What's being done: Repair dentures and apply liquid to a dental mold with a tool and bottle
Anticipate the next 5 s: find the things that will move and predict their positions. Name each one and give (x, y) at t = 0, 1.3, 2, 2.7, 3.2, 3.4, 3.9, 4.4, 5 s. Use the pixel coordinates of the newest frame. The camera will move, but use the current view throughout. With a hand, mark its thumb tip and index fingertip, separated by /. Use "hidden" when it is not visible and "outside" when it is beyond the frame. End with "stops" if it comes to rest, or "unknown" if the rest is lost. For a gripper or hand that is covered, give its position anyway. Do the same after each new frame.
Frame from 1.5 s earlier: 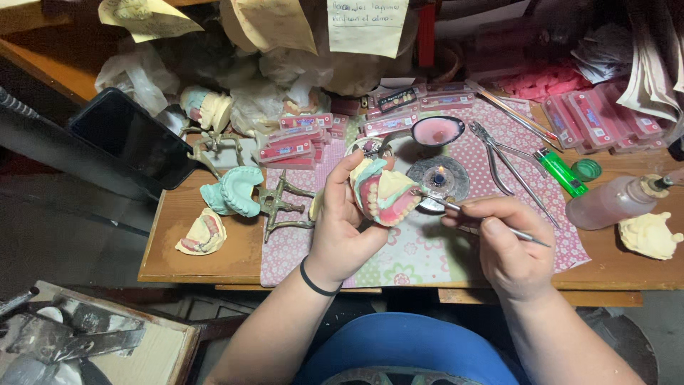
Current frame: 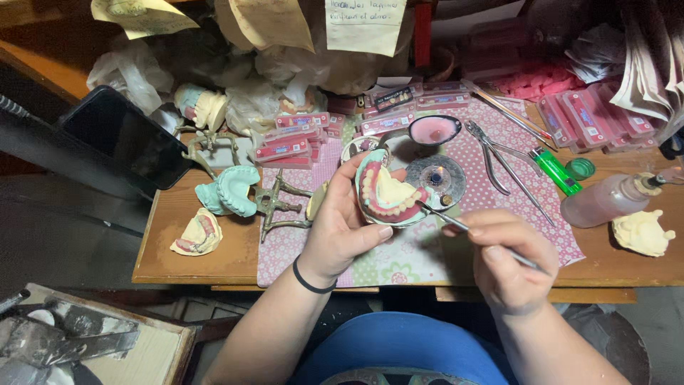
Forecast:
plaster dental cast with pink wax denture: (389, 192) (383, 192) (383, 197) (394, 204) (395, 206) (396, 206) (395, 205) (389, 203) (387, 203)
metal wax spatula: (480, 237) (493, 196) (492, 196) (459, 245) (463, 248) (466, 246) (464, 248) (457, 257) (490, 242)
left hand: (392, 234)/(368, 158) (396, 230)/(356, 161) (392, 228)/(358, 168) (384, 221)/(377, 173) (383, 221)/(384, 176) (381, 223)/(386, 175) (382, 222)/(381, 174) (386, 221)/(369, 172) (388, 224)/(367, 176)
right hand: (488, 254)/(472, 237) (490, 187)/(480, 184) (491, 189)/(482, 186) (451, 249)/(435, 235) (451, 246)/(434, 234) (450, 246)/(435, 234) (451, 250)/(435, 235) (453, 267)/(435, 253) (488, 246)/(474, 233)

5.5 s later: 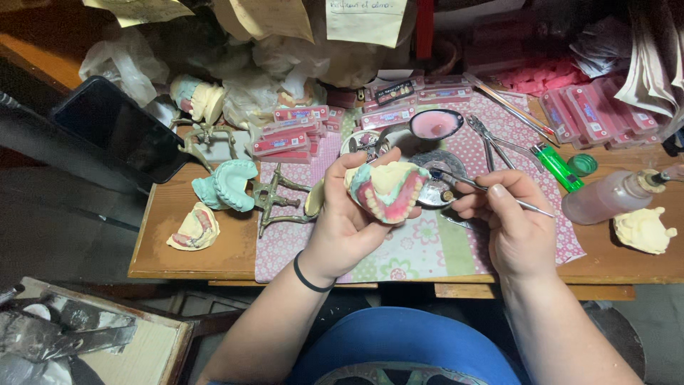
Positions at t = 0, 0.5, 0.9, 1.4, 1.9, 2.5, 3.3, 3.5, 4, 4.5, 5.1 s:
plaster dental cast with pink wax denture: (387, 191) (387, 199) (386, 200) (388, 193) (394, 196) (400, 200) (389, 197) (385, 194) (383, 189) (385, 191) (392, 196)
metal wax spatula: (495, 194) (495, 193) (495, 195) (500, 199) (478, 255) (476, 238) (515, 200) (496, 178) (495, 202) stops
translucent plastic torch bottle with pink liquid: (608, 197) (608, 197) (608, 197) (608, 197) (608, 197) (608, 197) (608, 197) (608, 197) (608, 197) (608, 197) (472, 219)
left hand: (391, 222)/(368, 165) (390, 227)/(365, 189) (388, 225)/(366, 186) (390, 219)/(373, 184) (387, 222)/(377, 188) (386, 229)/(387, 188) (389, 226)/(372, 194) (396, 222)/(374, 187) (395, 221)/(374, 178) (394, 224)/(370, 188) (393, 229)/(383, 179)
right hand: (492, 188)/(482, 183) (493, 187)/(483, 184) (494, 187)/(484, 184) (505, 195)/(494, 190) (475, 265)/(455, 249) (467, 242)/(450, 231) (520, 263)/(503, 175) (507, 198)/(501, 191) (496, 207)/(490, 195) (593, 199)/outside (440, 245)/(482, 195)

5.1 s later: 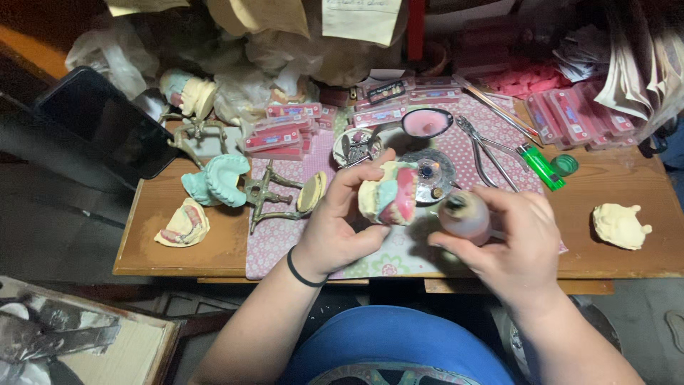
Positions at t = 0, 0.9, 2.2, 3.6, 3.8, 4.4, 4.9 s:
translucent plastic torch bottle with pink liquid: (465, 217) (452, 219) (446, 237) (456, 221) (458, 214) (455, 228) (456, 231)
left hand: (389, 227)/(381, 177) (387, 227)/(382, 172) (384, 219)/(375, 180) (384, 225)/(375, 182) (383, 229)/(378, 182) (398, 242)/(384, 172) (392, 231)/(378, 146)
right hand: (434, 243)/(475, 194) (425, 244)/(458, 199) (426, 270)/(452, 213) (432, 248)/(462, 196) (434, 241)/(464, 192) (437, 257)/(464, 202) (437, 258)/(463, 204)

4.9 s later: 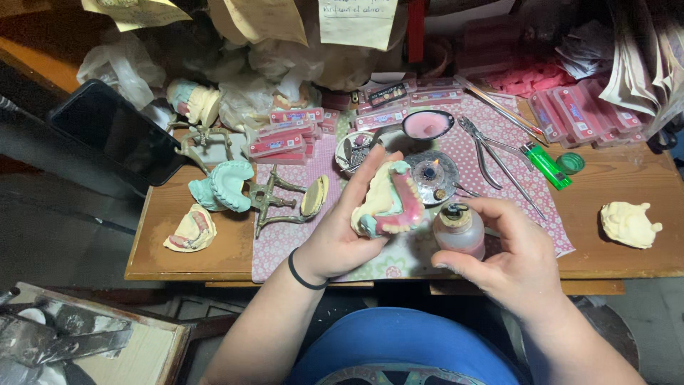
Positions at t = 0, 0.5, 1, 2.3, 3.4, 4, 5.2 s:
translucent plastic torch bottle with pink liquid: (458, 233) (447, 239) (458, 237) (446, 230) (432, 241) (432, 248) (490, 224)
left hand: (393, 234)/(377, 150) (393, 227)/(382, 161) (399, 227)/(374, 159) (404, 233)/(360, 162) (405, 228)/(361, 162) (406, 233)/(357, 165) (400, 224)/(361, 168)
right hand: (439, 260)/(465, 205) (425, 267)/(449, 218) (438, 266)/(464, 212) (425, 257)/(453, 202) (413, 274)/(434, 219) (416, 280)/(436, 226) (468, 243)/(499, 201)

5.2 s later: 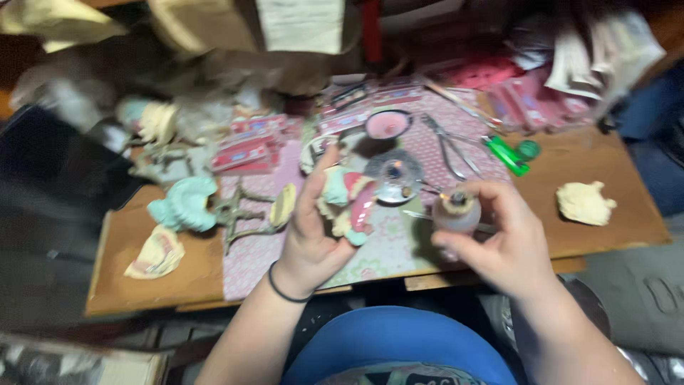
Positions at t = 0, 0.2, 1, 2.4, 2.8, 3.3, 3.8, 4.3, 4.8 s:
metal wax spatula: (457, 199) (457, 199) (457, 196) (448, 178) (449, 178) (455, 173) (459, 132) (451, 134) (450, 135)
translucent plastic torch bottle with pink liquid: (455, 217) (532, 178) (559, 172) stops
left hand: (367, 227)/(320, 175) (371, 231)/(326, 174) (368, 228)/(317, 172) (361, 237)/(314, 149) (365, 234)/(315, 156) (365, 227)/(321, 159) (368, 229)/(326, 155) stops
right hand: (437, 239)/(461, 194) (511, 191)/(553, 155) (471, 205)/(476, 204) (450, 170)/(437, 170) (452, 170)/(439, 169) (466, 163)/(444, 165) (466, 123)/(454, 124) (457, 127)/(447, 127) (463, 125)/(444, 129)

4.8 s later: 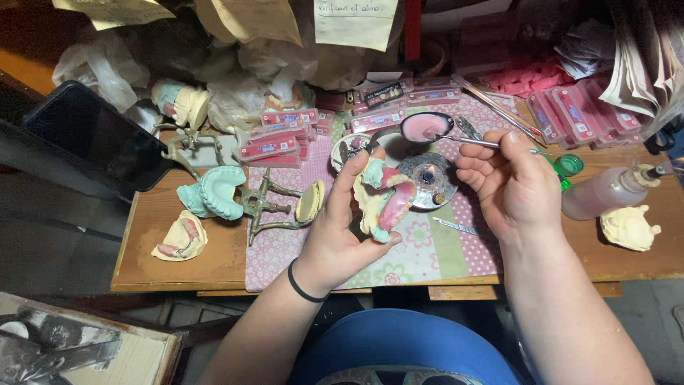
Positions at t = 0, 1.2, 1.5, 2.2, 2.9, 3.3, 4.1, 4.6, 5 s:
metal wax spatula: (492, 144) (453, 216) (450, 218) (461, 227) (454, 231) (458, 233) (464, 232) (452, 228) (452, 226)
left hand: (398, 238)/(364, 158) (383, 226)/(369, 169) (388, 225)/(369, 170) (394, 226)/(372, 170) (400, 232)/(360, 171) (395, 224)/(356, 171) (396, 229)/(357, 169) (398, 236)/(346, 164) (398, 238)/(347, 163)
right hand: (507, 135)/(486, 137) (473, 208)/(455, 210) (468, 216)/(448, 212) (467, 224)/(448, 221) (474, 227)/(450, 225) (476, 232)/(454, 227) (477, 233)/(458, 226) (470, 226)/(450, 222) (469, 228)/(453, 221)

